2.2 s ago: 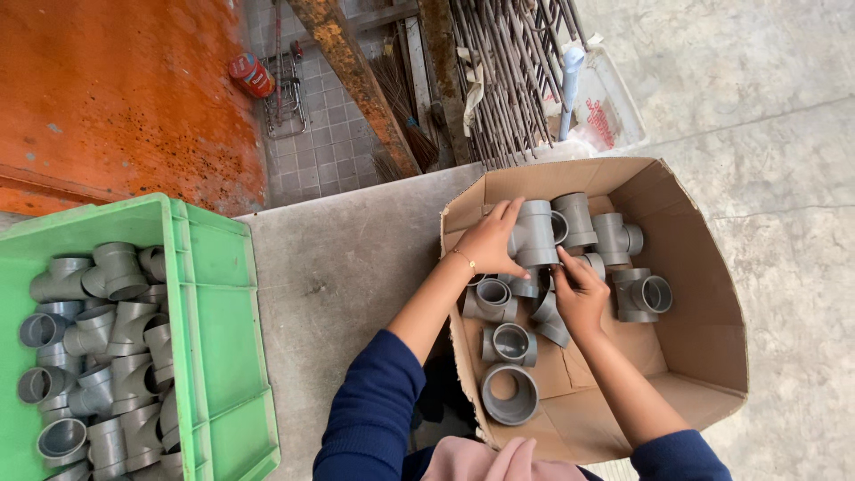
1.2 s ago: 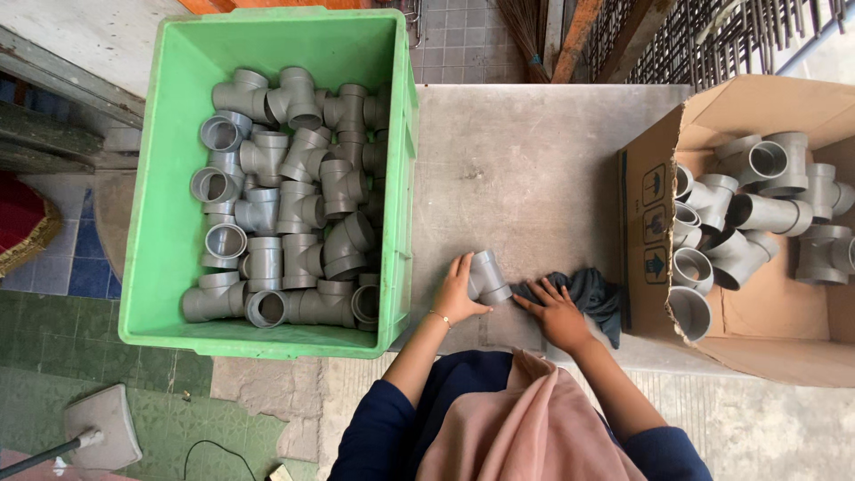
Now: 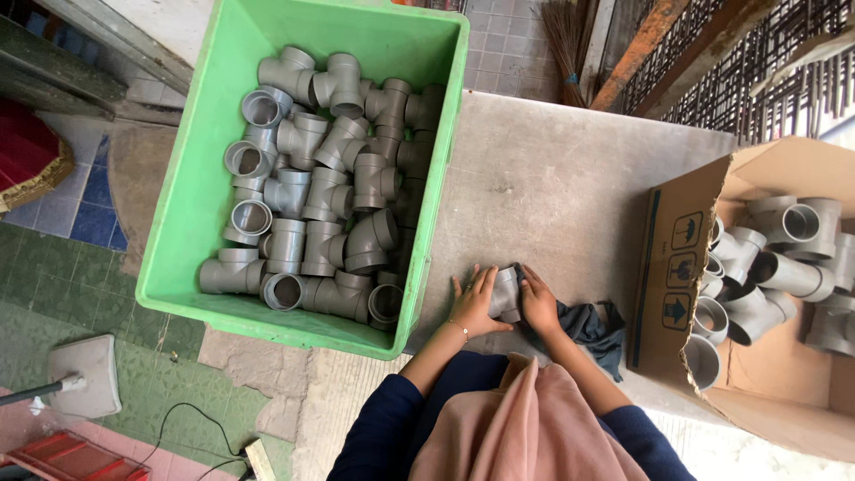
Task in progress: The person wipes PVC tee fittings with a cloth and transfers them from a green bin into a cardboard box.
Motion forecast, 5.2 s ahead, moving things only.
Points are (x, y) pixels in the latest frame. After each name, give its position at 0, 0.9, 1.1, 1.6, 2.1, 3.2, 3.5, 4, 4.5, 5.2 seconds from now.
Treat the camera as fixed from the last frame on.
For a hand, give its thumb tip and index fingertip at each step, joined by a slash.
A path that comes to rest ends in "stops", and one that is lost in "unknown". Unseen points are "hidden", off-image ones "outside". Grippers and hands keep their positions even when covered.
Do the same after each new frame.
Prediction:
grey PVC tee fitting: (504, 294) (506, 285) (514, 292) (504, 281) (501, 277) (498, 276) (495, 279) (493, 274) (494, 283) (497, 283)
dark blue-grey cloth: (585, 331) (577, 320) (585, 324) (587, 316) (579, 313) (588, 320) (579, 304) (560, 285) (568, 291) (570, 294)
left hand: (508, 331)/(496, 267) (498, 325)/(500, 262) (498, 324)/(514, 262) (505, 313)/(496, 274) (498, 308)/(501, 279) (506, 309)/(483, 252) (503, 311)/(486, 252) (498, 307)/(485, 251) (504, 310)/(486, 254) (504, 313)/(488, 251)
right hand: (525, 279)/(519, 265) (511, 352)/(499, 316) (539, 348)/(525, 330) (527, 294)/(516, 275) (516, 259)/(509, 246) (533, 294)/(525, 279) (500, 260)/(489, 249) (491, 281)/(491, 250) (481, 250)/(489, 237) (484, 240)/(494, 246)

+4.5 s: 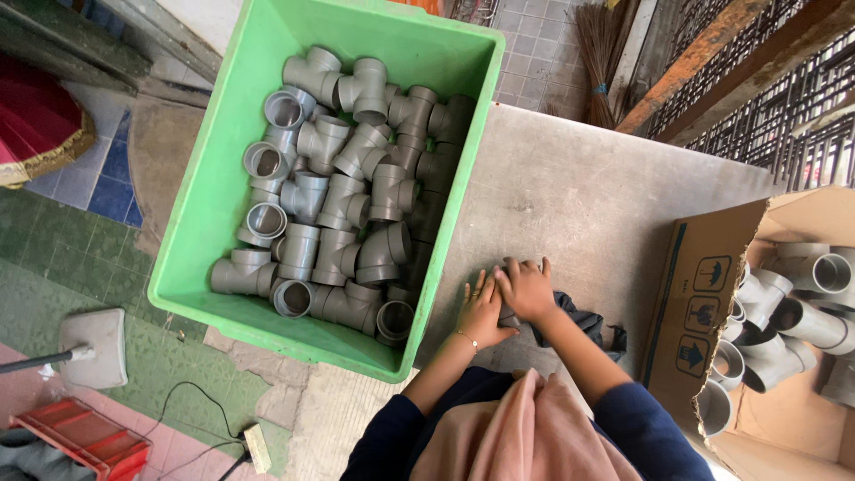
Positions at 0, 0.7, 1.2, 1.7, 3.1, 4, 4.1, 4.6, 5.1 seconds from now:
grey PVC tee fitting: (506, 307) (510, 307) (512, 311) (506, 306) (524, 314) (499, 295) (501, 292) (509, 294) (498, 298)
dark blue-grey cloth: (583, 325) (584, 327) (586, 328) (579, 328) (594, 351) (571, 330) stops
left hand: (515, 336)/(501, 277) (515, 339)/(504, 274) (514, 340)/(506, 278) (503, 336)/(506, 273) (513, 294)/(508, 298) (501, 336)/(484, 283) (503, 335)/(487, 280) (513, 336)/(498, 273) (501, 334)/(494, 277)
right hand: (496, 273)/(505, 259) (500, 262)/(509, 267) (497, 269)/(512, 253) (502, 330)/(507, 293) (542, 339)/(545, 317) (499, 332)/(500, 297) (501, 320)/(503, 289) (519, 323)/(514, 295) (498, 315)/(494, 287)

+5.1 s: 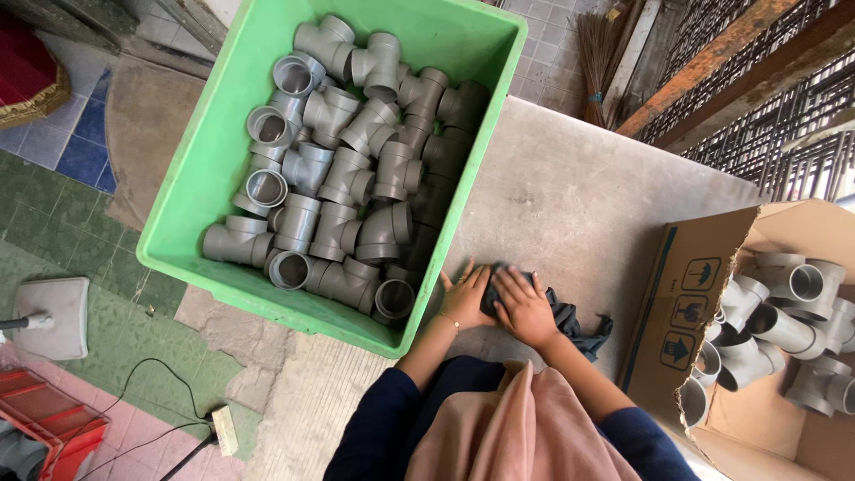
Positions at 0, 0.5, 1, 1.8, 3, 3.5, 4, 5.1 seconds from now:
grey PVC tee fitting: (494, 287) (508, 291) (523, 290) (518, 292) (515, 303) (514, 309) (526, 319) (533, 313)
dark blue-grey cloth: (566, 321) (569, 323) (575, 326) (574, 323) (583, 344) (581, 339) (588, 336) (588, 336)
left hand: (494, 323)/(491, 267) (504, 323)/(509, 263) (508, 328)/(517, 266) (516, 327)/(516, 268) (517, 363)/(495, 307) (491, 331)/(524, 290) (496, 345)/(519, 298) (519, 346)/(522, 297)
right hand: (494, 303)/(492, 276) (511, 289)/(521, 260) (517, 331)/(508, 308) (517, 291)/(531, 265) (521, 325)/(530, 301) (534, 339)/(531, 311) (518, 365)/(520, 335) (523, 344)/(546, 320)

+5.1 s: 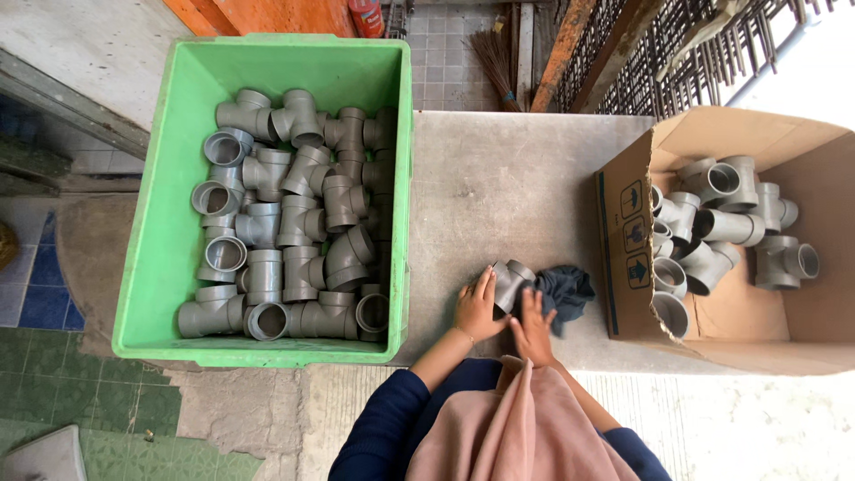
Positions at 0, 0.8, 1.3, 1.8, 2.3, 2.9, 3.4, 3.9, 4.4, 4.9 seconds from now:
grey PVC tee fitting: (509, 283) (497, 292) (530, 276) (487, 257) (439, 266) (375, 264) (365, 282) (309, 141) (343, 129) (351, 146)
left hand: (507, 319)/(494, 272) (485, 322)/(478, 269) (516, 295)/(509, 274) (446, 262)/(510, 284) (410, 260)/(470, 299) (371, 235)/(421, 246) (369, 321)/(352, 235) (310, 152)/(310, 137) (360, 149)/(347, 135) (355, 166)/(345, 144)
right hand: (511, 317)/(524, 288) (524, 314)/(522, 280) (537, 290)/(540, 239) (529, 240)/(504, 209) (491, 246)/(475, 225) (382, 303)/(409, 239) (407, 311)/(467, 240) (352, 175)/(364, 114) (366, 132)/(384, 127) (369, 135)/(377, 137)

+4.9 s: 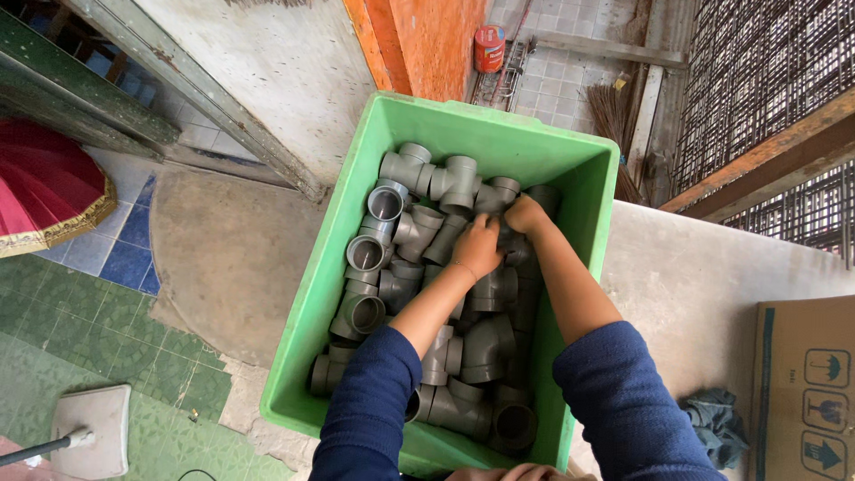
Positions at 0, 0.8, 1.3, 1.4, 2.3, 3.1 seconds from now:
left hand: (504, 251)/(497, 224) (508, 270)/(483, 208) (508, 275)/(499, 218) (511, 276)/(500, 218) (667, 324)/(679, 244) outside
right hand: (513, 211)/(516, 211) (529, 227)/(527, 227) (498, 213)/(507, 203) (503, 208)/(516, 200) (722, 284)/(701, 248) outside

